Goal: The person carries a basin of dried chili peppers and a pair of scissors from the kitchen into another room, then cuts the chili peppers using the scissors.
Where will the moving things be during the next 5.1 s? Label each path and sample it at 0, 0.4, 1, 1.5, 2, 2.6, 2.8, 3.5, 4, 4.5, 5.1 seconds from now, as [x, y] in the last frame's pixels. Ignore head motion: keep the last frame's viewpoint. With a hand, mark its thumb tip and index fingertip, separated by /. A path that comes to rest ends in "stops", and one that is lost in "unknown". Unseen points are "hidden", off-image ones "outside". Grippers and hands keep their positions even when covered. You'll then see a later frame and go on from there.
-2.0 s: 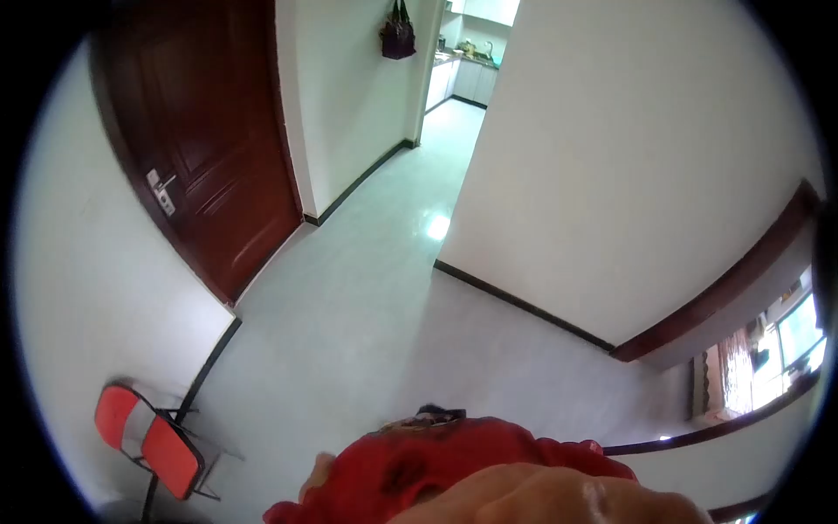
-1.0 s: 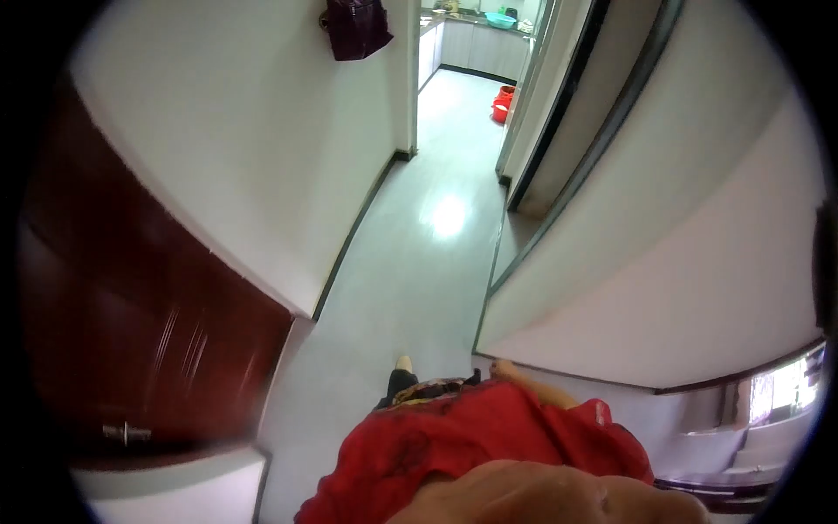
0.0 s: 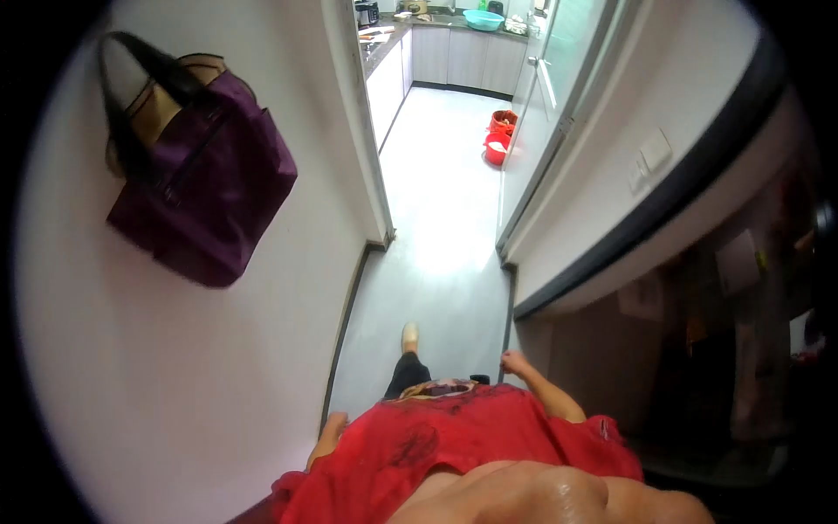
left hand: [349, 413]/[351, 414] [364, 278]/[362, 285] [412, 134]/[411, 138] [406, 110]/[405, 115] [441, 52]/[442, 53] [454, 23]/[456, 25] [460, 9]/[461, 10] [482, 14]/[481, 16] [483, 10]/[482, 11] stops
right hand: [503, 359]/[500, 363] [510, 283]/[509, 289] [503, 155]/[504, 159] [493, 109]/[494, 112] [494, 86]/[494, 89] [493, 11]/[494, 11] [494, 15]/[494, 15] [486, 18]/[488, 21] [481, 8]/[481, 13] [476, 6]/[479, 12] [482, 11]/[483, 14]

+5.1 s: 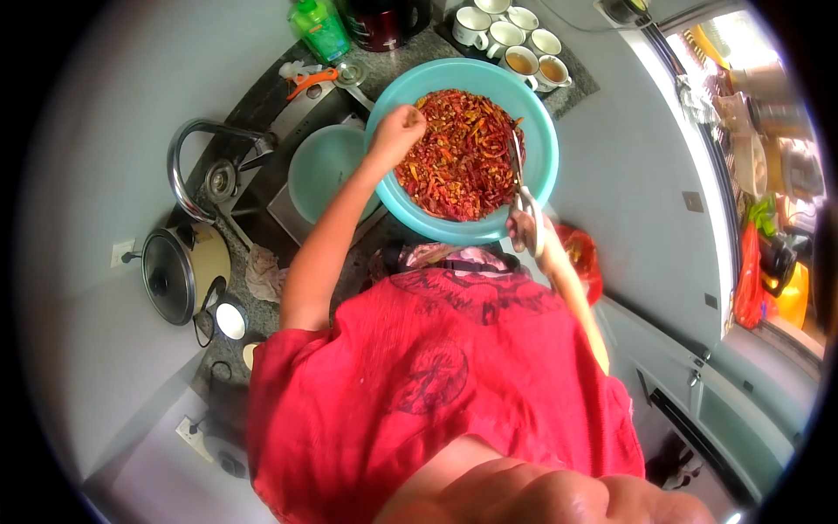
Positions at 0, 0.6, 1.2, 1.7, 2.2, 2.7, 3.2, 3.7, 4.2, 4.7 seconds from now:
scissors with pale handles: [520, 187] [521, 195] [515, 194] [510, 198] [486, 191] [474, 191] [476, 198] stops
small handful of dried red chilies: [418, 117] [460, 114] [422, 126] [437, 141] [440, 159] [438, 158] [436, 155] [439, 159] [436, 162] [434, 164]
left hand: [423, 122]/[421, 123] [466, 114]/[457, 111] [411, 132]/[411, 133] [432, 142]/[418, 146] [436, 151]/[435, 165] [432, 160]/[436, 165] [432, 156]/[434, 156] [434, 161]/[438, 162] [433, 165]/[434, 167] [427, 164]/[428, 163]
right hand: [514, 213]/[510, 208] [514, 221]/[510, 222] [511, 216]/[505, 217] [505, 223]/[500, 223] [485, 214]/[485, 217] [468, 221]/[475, 218] [481, 229]/[485, 219] [477, 233]/[477, 219] [473, 228]/[477, 216] [478, 233]/[479, 219]

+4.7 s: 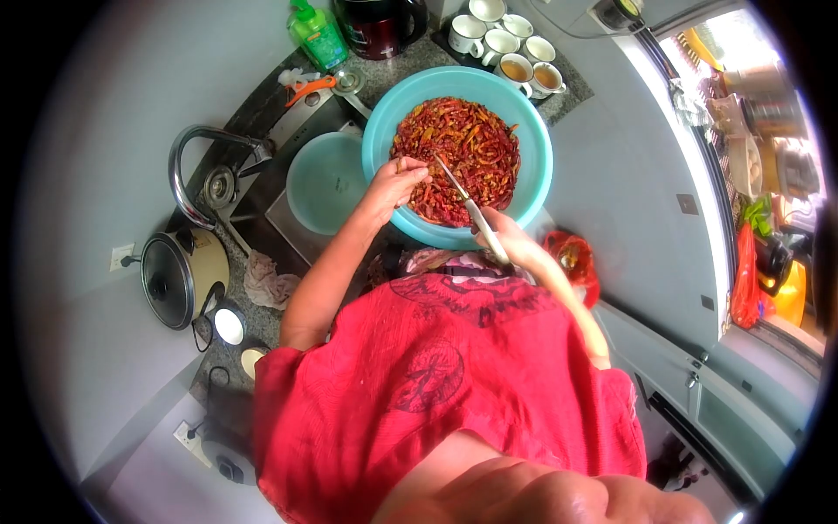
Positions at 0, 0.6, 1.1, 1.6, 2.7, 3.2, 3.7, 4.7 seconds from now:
scissors with pale handles: [469, 204] [464, 200] [462, 204] [456, 199] [462, 199] [459, 201] [462, 201] [508, 186]
small handful of dried red chilies: [429, 170] [431, 168] [426, 169] [426, 174] [430, 172] [429, 172] [430, 172] [401, 163]
left hand: [423, 170]/[424, 169] [426, 170]/[426, 168] [420, 169]/[422, 167] [421, 169]/[424, 173] [426, 168]/[427, 170] [426, 169]/[426, 170] [425, 167]/[424, 169] [401, 165]/[407, 160]
right hand: [473, 238]/[474, 224] [469, 233]/[471, 222] [468, 236]/[468, 218] [458, 224]/[467, 217] [468, 232]/[473, 217] [463, 229]/[469, 219] [469, 230]/[474, 224] [515, 209]/[524, 207]

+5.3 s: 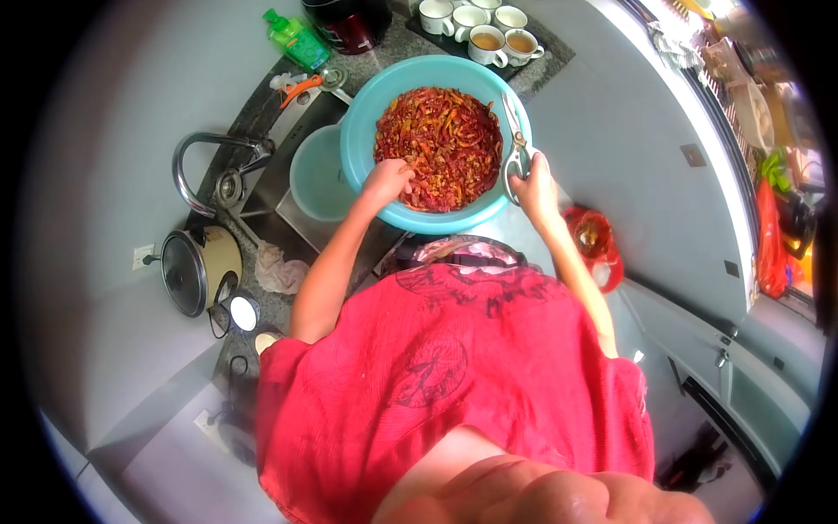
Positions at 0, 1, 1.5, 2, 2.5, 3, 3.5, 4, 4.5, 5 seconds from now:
large turquoise basin of dried chilies: [436, 144] [537, 250] [602, 401] [621, 429] [662, 429] [679, 435] [685, 450] [692, 447] [706, 439] [716, 439]
scissors with pale handles: [517, 141] [599, 301] [598, 457] [607, 468] [644, 460] [660, 462] [665, 470] [675, 464] [695, 458] [704, 458]
left hand: [405, 173]/[403, 177] [512, 178]/[502, 156] [651, 374]/[660, 360] [654, 413]/[660, 405] [689, 417]/[693, 411] [701, 427]/[704, 423] [703, 445]/[706, 444] [708, 444]/[711, 442] [720, 431]/[723, 428] [729, 433]/[731, 431]
right hand: [517, 176]/[530, 164] [583, 320]/[600, 317] [588, 460]/[587, 464] [600, 469]/[597, 471] [642, 459]/[639, 461] [662, 458]/[657, 458] [671, 469]/[667, 463] [679, 460]/[676, 459] [695, 455]/[694, 455] [704, 454]/[703, 455]

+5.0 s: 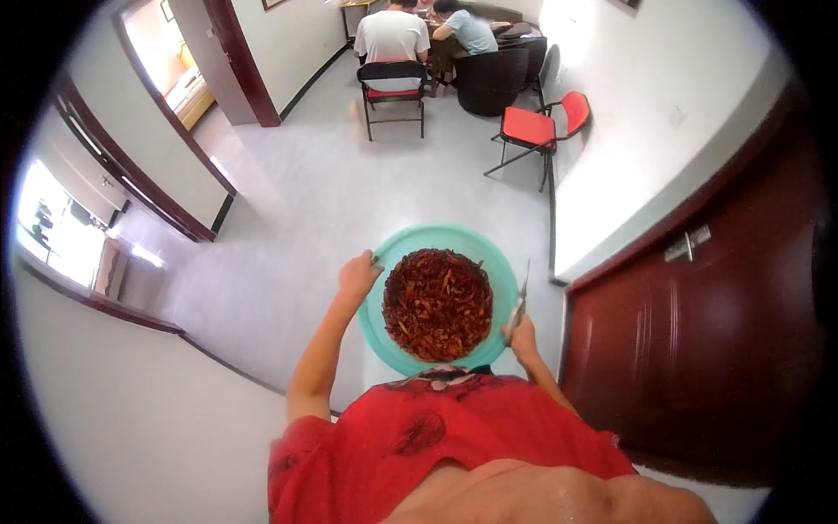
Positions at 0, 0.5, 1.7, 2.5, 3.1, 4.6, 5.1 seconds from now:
large turquoise basin of dried chilies: [437, 301] [353, 227] [391, 121] [427, 109] [478, 106] [483, 149] [503, 150]
scissors with pale handles: [521, 301] [420, 195] [442, 112] [471, 105] [521, 110] [492, 118] [511, 119]
left hand: [383, 275]/[371, 268] [299, 219]/[290, 218] [334, 86]/[336, 88] [386, 68]/[387, 71] [457, 66]/[455, 67] [471, 118]/[472, 118] [493, 131]/[491, 132]
right hand: [505, 330]/[510, 322] [414, 221]/[424, 213] [431, 124]/[433, 124] [462, 115]/[464, 116] [511, 115]/[513, 115] [499, 123]/[494, 122] [514, 126]/[509, 125]

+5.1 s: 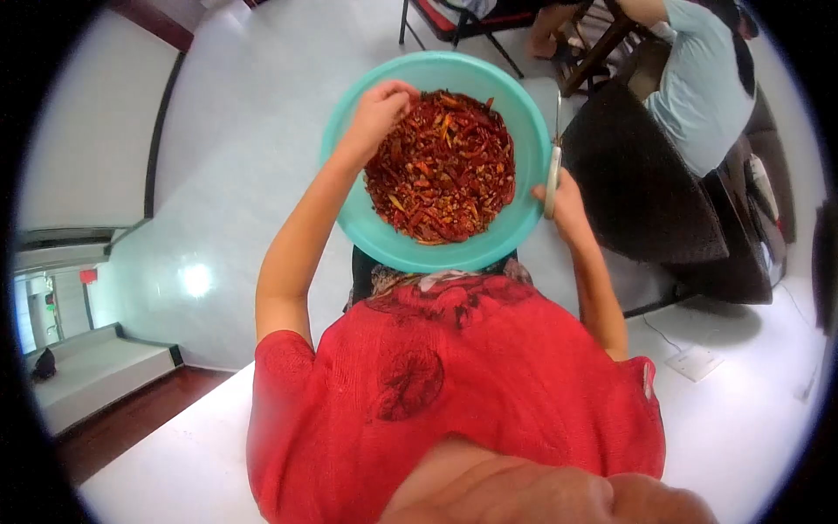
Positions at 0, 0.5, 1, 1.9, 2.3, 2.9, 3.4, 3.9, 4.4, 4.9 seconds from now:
large turquoise basin of dried chilies: [436, 162] [432, 133] [422, 117] stops
scissors with pale handles: [555, 155] [540, 114] [519, 86] [449, 114] [452, 120] [444, 128] stops
small handful of dried red chilies: hidden hidden hidden [408, 84] [418, 85] [410, 102] [407, 100] [406, 106] [409, 107] [402, 94]
left hand: [407, 78]/[416, 80] [450, 106]/[449, 94] [451, 113]/[449, 104] [409, 84]/[415, 91] [417, 92]/[424, 99] [409, 104]/[411, 113] [408, 104]/[415, 110] [405, 108]/[406, 116] [410, 111]/[409, 116] [404, 99]/[408, 103]
right hand: [532, 169]/[536, 159] [525, 142]/[531, 138] [521, 110]/[528, 102] [438, 129]/[455, 132] [442, 131]/[457, 136] [437, 141]/[459, 151] [433, 136]/[457, 147] [435, 142]/[452, 156] [433, 138]/[454, 158] [431, 133]/[450, 143]

